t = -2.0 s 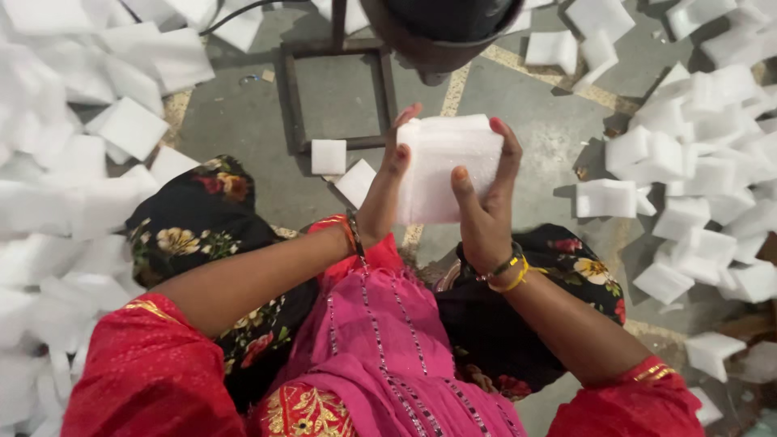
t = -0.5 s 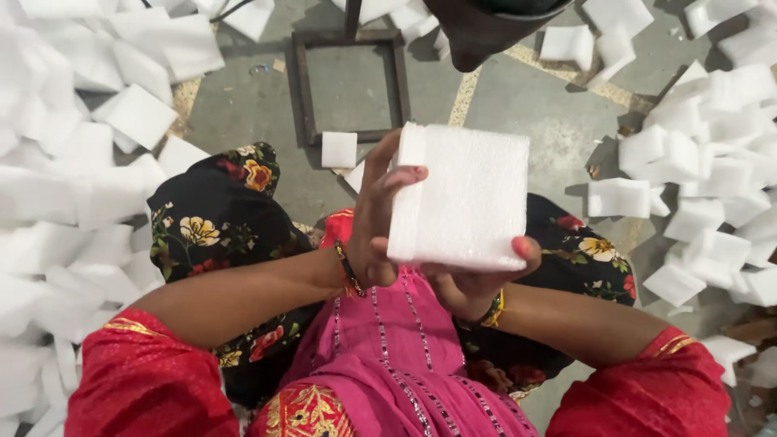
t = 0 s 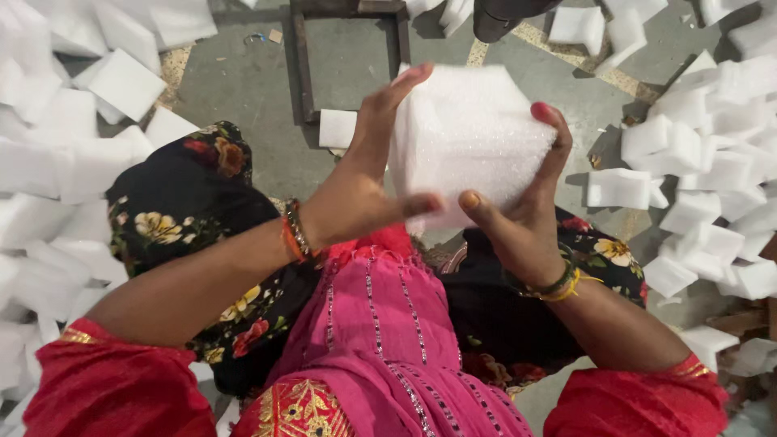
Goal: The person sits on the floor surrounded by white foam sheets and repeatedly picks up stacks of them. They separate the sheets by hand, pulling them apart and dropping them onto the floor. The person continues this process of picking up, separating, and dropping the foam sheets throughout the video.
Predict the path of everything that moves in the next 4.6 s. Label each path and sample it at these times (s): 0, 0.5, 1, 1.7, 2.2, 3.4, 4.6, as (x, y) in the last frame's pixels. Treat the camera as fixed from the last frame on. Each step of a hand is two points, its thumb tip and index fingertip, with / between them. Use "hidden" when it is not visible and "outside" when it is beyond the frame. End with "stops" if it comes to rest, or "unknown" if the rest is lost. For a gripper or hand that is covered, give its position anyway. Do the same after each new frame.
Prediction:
white foam corner piece: (467, 146) (403, 206) (417, 193) hidden hidden hidden hidden
flat white foam sheet: hidden hidden hidden hidden hidden (125, 93) (121, 70)
small white foam square: (352, 150) (352, 150) (352, 150) (352, 150) (330, 148) (308, 207) (308, 207)
left hand: (446, 210)/(417, 80) (356, 165)/(414, 191) (363, 160)/(425, 188) (385, 262)/(399, 261) (402, 266)/(407, 241) (178, 116)/(133, 80) (142, 116)/(151, 105)
right hand: (466, 200)/(541, 120) (445, 237)/(471, 191) (456, 205)/(472, 178) (658, 110)/(655, 103) (338, 187)/(343, 155) (297, 18)/(293, 1) (395, 216)/(389, 190)

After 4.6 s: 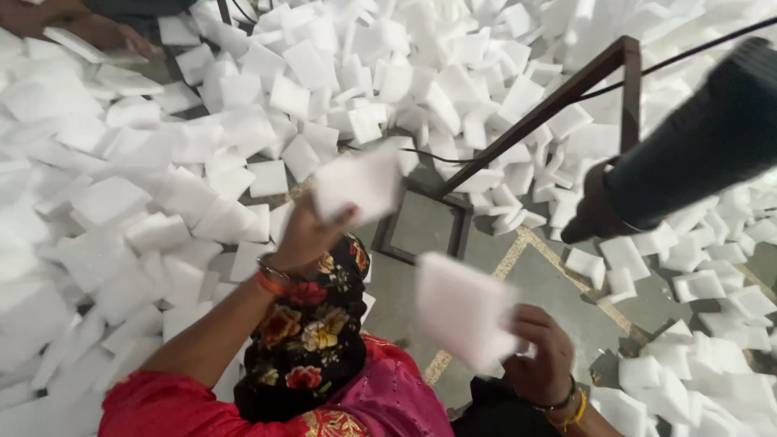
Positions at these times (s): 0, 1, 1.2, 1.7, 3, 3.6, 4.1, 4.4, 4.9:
flat white foam sheet: (358, 185) (523, 326) (529, 328) (522, 333) (534, 328) (551, 352) (518, 306) (514, 315) (539, 313)
L-shaped white foam piece: (465, 312) (580, 376) (582, 372) (567, 372) (561, 368) (585, 372) (566, 338) (564, 343) (572, 343)
left hand: (357, 210)/(353, 206) (532, 317)/(532, 290) (541, 320)/(537, 289) (530, 320)/(532, 298) (535, 339)/(542, 305) (525, 428)/(553, 305) (523, 364)/(526, 271) (522, 375)/(533, 283) (547, 343)/(551, 283)
right hand: (486, 339)/(496, 317) (523, 407)/(658, 373) (531, 402)/(658, 374) (522, 402)/(630, 371) (518, 396)/(625, 361) (573, 405)/(632, 344) (539, 388)/(622, 338) (552, 383)/(618, 346) (550, 375)/(619, 352)

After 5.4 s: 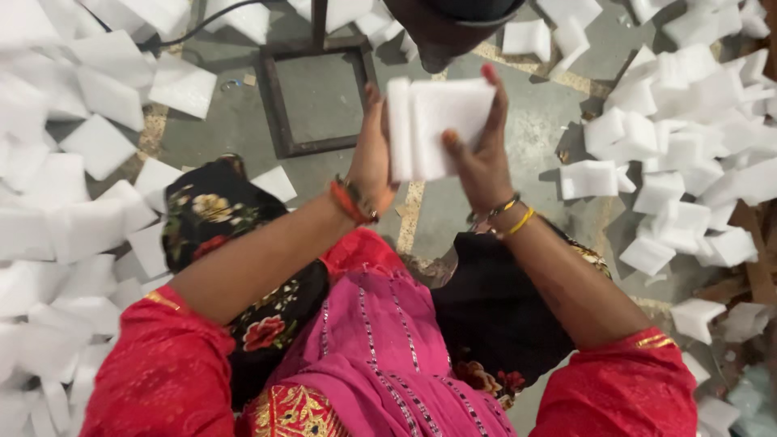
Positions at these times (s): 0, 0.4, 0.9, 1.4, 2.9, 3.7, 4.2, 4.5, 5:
flat white foam sheet: (399, 130) (423, 95) (397, 166) (380, 189) (409, 101) (416, 195) (399, 186) (404, 191) (369, 191)
L-shaped white foam piece: (452, 125) (470, 87) (445, 166) (438, 181) (455, 91) (471, 213) (446, 191) (457, 197) (430, 193)
left hand: (368, 92)/(418, 87) (409, 16)/(448, 24) (382, 153)/(394, 110) (399, 205)/(386, 130) (377, 61)/(418, 49) (395, 248)/(426, 201) (386, 233)/(409, 182) (427, 242)/(414, 172) (397, 261)/(396, 218)
right hand: (441, 133)/(492, 69) (480, 68)/(521, 26) (435, 175)/(481, 124) (437, 201)/(474, 149) (456, 87)/(503, 42) (412, 264)/(488, 249) (408, 244)/(473, 207) (448, 231)/(492, 194) (466, 242)/(478, 181)

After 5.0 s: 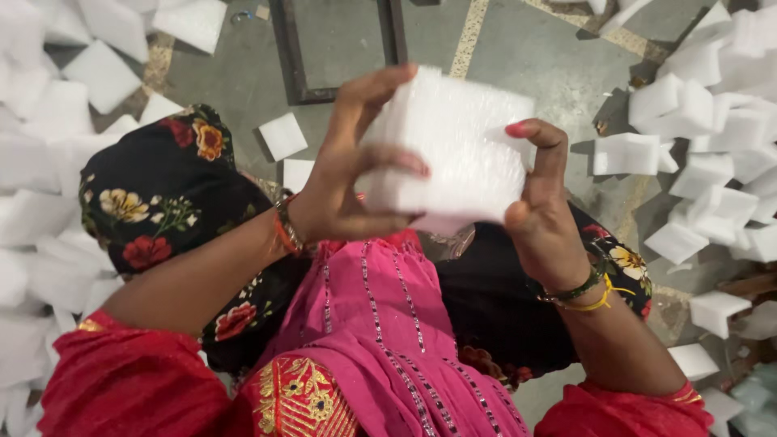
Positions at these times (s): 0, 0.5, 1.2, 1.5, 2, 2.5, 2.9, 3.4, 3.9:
flat white foam sheet: (391, 140) (392, 203) (390, 197) (396, 196) (407, 200) (409, 193) (406, 206) (623, 95) hidden
L-shaped white foam piece: (464, 148) (456, 210) (455, 194) (463, 190) (494, 174) (466, 171) (442, 196) (677, 80) hidden
left hand: (416, 224)/(422, 175) (412, 265)/(433, 254) (419, 261)/(435, 244) (421, 260)/(440, 245) (437, 266)/(456, 244) (442, 246)/(456, 220) (433, 221)/(436, 178) (426, 288)/(437, 255) (300, 221)/(291, 203)
right hand: (504, 211)/(523, 137) (486, 191)/(490, 148) (487, 171)/(490, 133) (492, 167)/(494, 131) (521, 157)/(522, 121) (466, 202)/(487, 100) (436, 237)/(440, 141) (633, 120)/(667, 83) (549, 154)/(551, 134)

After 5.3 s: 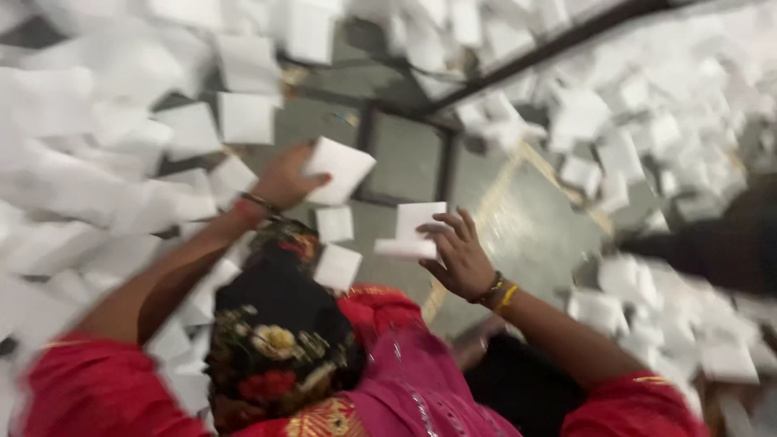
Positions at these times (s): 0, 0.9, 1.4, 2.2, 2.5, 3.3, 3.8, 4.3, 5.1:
flat white foam sheet: (338, 171) (514, 303) (513, 304) (545, 241) (540, 251) (519, 304) (499, 322) (491, 301) (529, 239)
L-shaped white foam piece: (413, 233) (584, 350) (561, 341) (579, 262) (576, 271) (527, 337) (544, 333) (534, 320) (569, 255)
left hand: (326, 178)/(316, 145) (527, 303)/(514, 243) (508, 314)/(513, 262) (532, 190)/(562, 171) (519, 212)/(547, 187) (505, 363)/(509, 281) (501, 390)/(508, 271) (494, 382)/(500, 252) (522, 188)/(550, 186)
right hand: (418, 266)/(425, 240) (534, 389)/(652, 341) (507, 388)/(631, 340) (594, 283)/(635, 230) (570, 299)/(629, 248) (480, 376)/(594, 331) (513, 391)/(599, 307) (510, 373)/(580, 327) (583, 261)/(603, 227)

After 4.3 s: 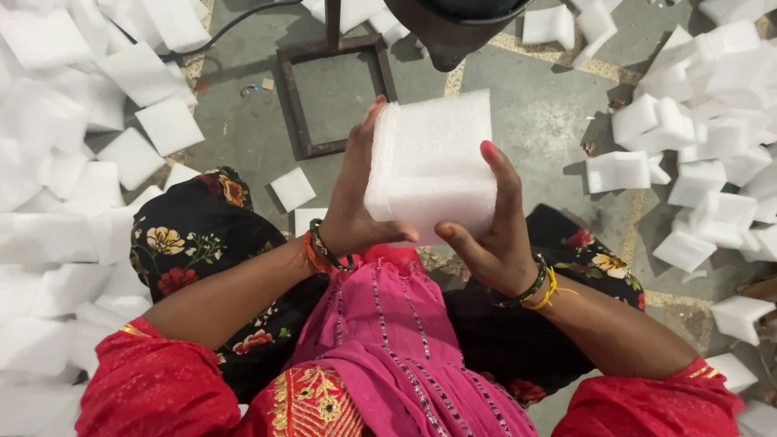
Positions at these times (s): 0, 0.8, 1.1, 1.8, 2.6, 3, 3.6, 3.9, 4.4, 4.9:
flat white foam sheet: (382, 160) (434, 89) (433, 69) (385, 169) (387, 155) (387, 186) (409, 216) (410, 204) (387, 178) (387, 214)
L-shaped white foam piece: (443, 164) (489, 87) (493, 61) (441, 174) (447, 156) (451, 175) (437, 214) (442, 196) (444, 187) (440, 223)
left hand: (420, 242)/(377, 106) (399, 33)/(446, 21) outside (361, 207)/(396, 153) (413, 256)/(398, 146) (421, 244)/(402, 189) (402, 184)/(405, 167) (371, 170)/(412, 149) (377, 146)/(424, 150) (378, 128)/(443, 116)
right hand: (442, 229)/(492, 150) (495, 83)/(523, 39) (515, 40)/outside (433, 229)/(478, 184) (461, 228)/(481, 183) (469, 234)/(481, 213) (470, 217)/(440, 200) (458, 213)/(448, 176) (463, 168)/(476, 127) (448, 204)/(460, 176)

